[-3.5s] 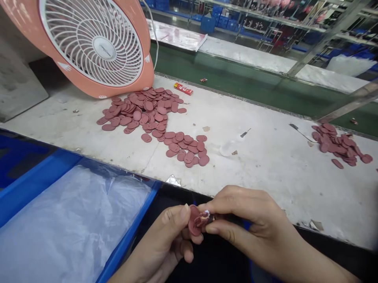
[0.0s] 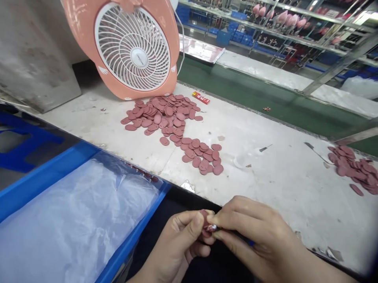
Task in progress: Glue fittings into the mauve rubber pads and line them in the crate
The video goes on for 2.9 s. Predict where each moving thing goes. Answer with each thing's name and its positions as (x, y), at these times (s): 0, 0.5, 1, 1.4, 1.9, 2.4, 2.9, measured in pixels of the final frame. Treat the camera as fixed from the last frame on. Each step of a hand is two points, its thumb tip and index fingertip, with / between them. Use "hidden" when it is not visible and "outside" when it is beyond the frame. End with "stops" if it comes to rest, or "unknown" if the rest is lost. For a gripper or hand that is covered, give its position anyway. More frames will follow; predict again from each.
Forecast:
mauve oval rubber pad: (206, 222) (207, 221) (200, 220) (199, 211) (177, 196) hidden hidden
small brown and white fitting: (211, 228) (213, 226) (204, 221) (205, 218) (166, 206) hidden hidden
left hand: (207, 210)/(217, 224) (208, 209)/(217, 222) (196, 208)/(207, 215) (189, 199)/(205, 212) (174, 210)/(171, 212) (150, 188)/(149, 189) (160, 186)/(158, 187)
right hand: (220, 228)/(210, 228) (220, 227)/(212, 227) (223, 223)/(213, 205) (207, 223)/(199, 213) (177, 214)/(173, 203) (211, 199)/(203, 191) (209, 196)/(201, 188)

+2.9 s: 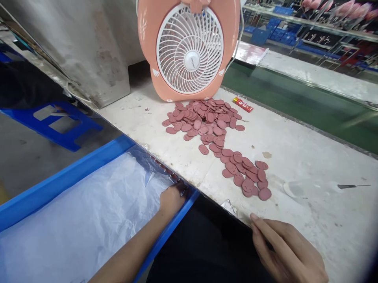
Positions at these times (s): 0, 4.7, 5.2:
left hand: (187, 191)/(184, 190) (148, 155)/(143, 154) (144, 150)/(140, 149)

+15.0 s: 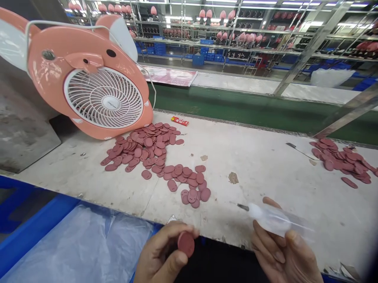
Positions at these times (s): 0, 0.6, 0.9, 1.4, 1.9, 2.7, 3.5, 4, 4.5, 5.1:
clear plastic glue bottle: (276, 221) (264, 226) (262, 224) (276, 237) (263, 245) (257, 242) (258, 241) (262, 242) stops
mauve oval rubber pad: (186, 244) (180, 215) (197, 218) (207, 246) (189, 233) stops
mauve oval rubber pad: (193, 196) (193, 196) (197, 200) (214, 225) stops
left hand: (186, 245)/(190, 226) (180, 212)/(185, 199) (197, 224)/(203, 210) (210, 252)/(212, 235) (190, 238)/(192, 222) stops
right hand: (286, 226)/(264, 203) (268, 219)/(246, 206) (265, 218)/(245, 206) (272, 234)/(257, 217) (252, 245)/(248, 228) (245, 242)/(244, 226) (247, 240)/(246, 226) (251, 240)/(248, 226) (255, 238)/(251, 227) (253, 236)/(250, 226)

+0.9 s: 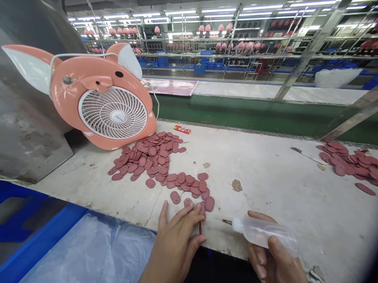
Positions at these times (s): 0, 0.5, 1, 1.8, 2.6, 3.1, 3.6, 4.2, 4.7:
clear plastic glue bottle: (265, 233) (280, 249) (266, 257) (261, 254) (262, 253) (267, 254) (269, 254) (267, 253) (270, 251)
mauve oval rubber pad: (201, 227) (211, 257) (193, 243) stops
mauve oval rubber pad: (200, 208) (219, 235) stops
left hand: (201, 234)/(206, 219) (214, 264)/(216, 246) (193, 248)/(195, 231) stops
right hand: (268, 227)/(249, 214) (276, 245)/(262, 227) (257, 257)/(253, 239) (249, 253)/(249, 236) (252, 251)/(251, 237) (256, 251)/(253, 237) (260, 250)/(256, 237) (258, 248)/(255, 236) (265, 246)/(259, 235)

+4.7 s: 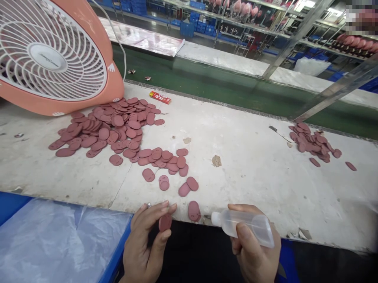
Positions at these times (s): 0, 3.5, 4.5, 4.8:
clear plastic glue bottle: (244, 226) (198, 139) stops
mauve oval rubber pad: (165, 222) hidden (190, 271) (187, 272)
small brown and white fitting: hidden (238, 229) (201, 269) (197, 279)
right hand: (238, 219)/(232, 209) (244, 232)/(228, 214) (205, 279)/(189, 267) outside/(183, 279)

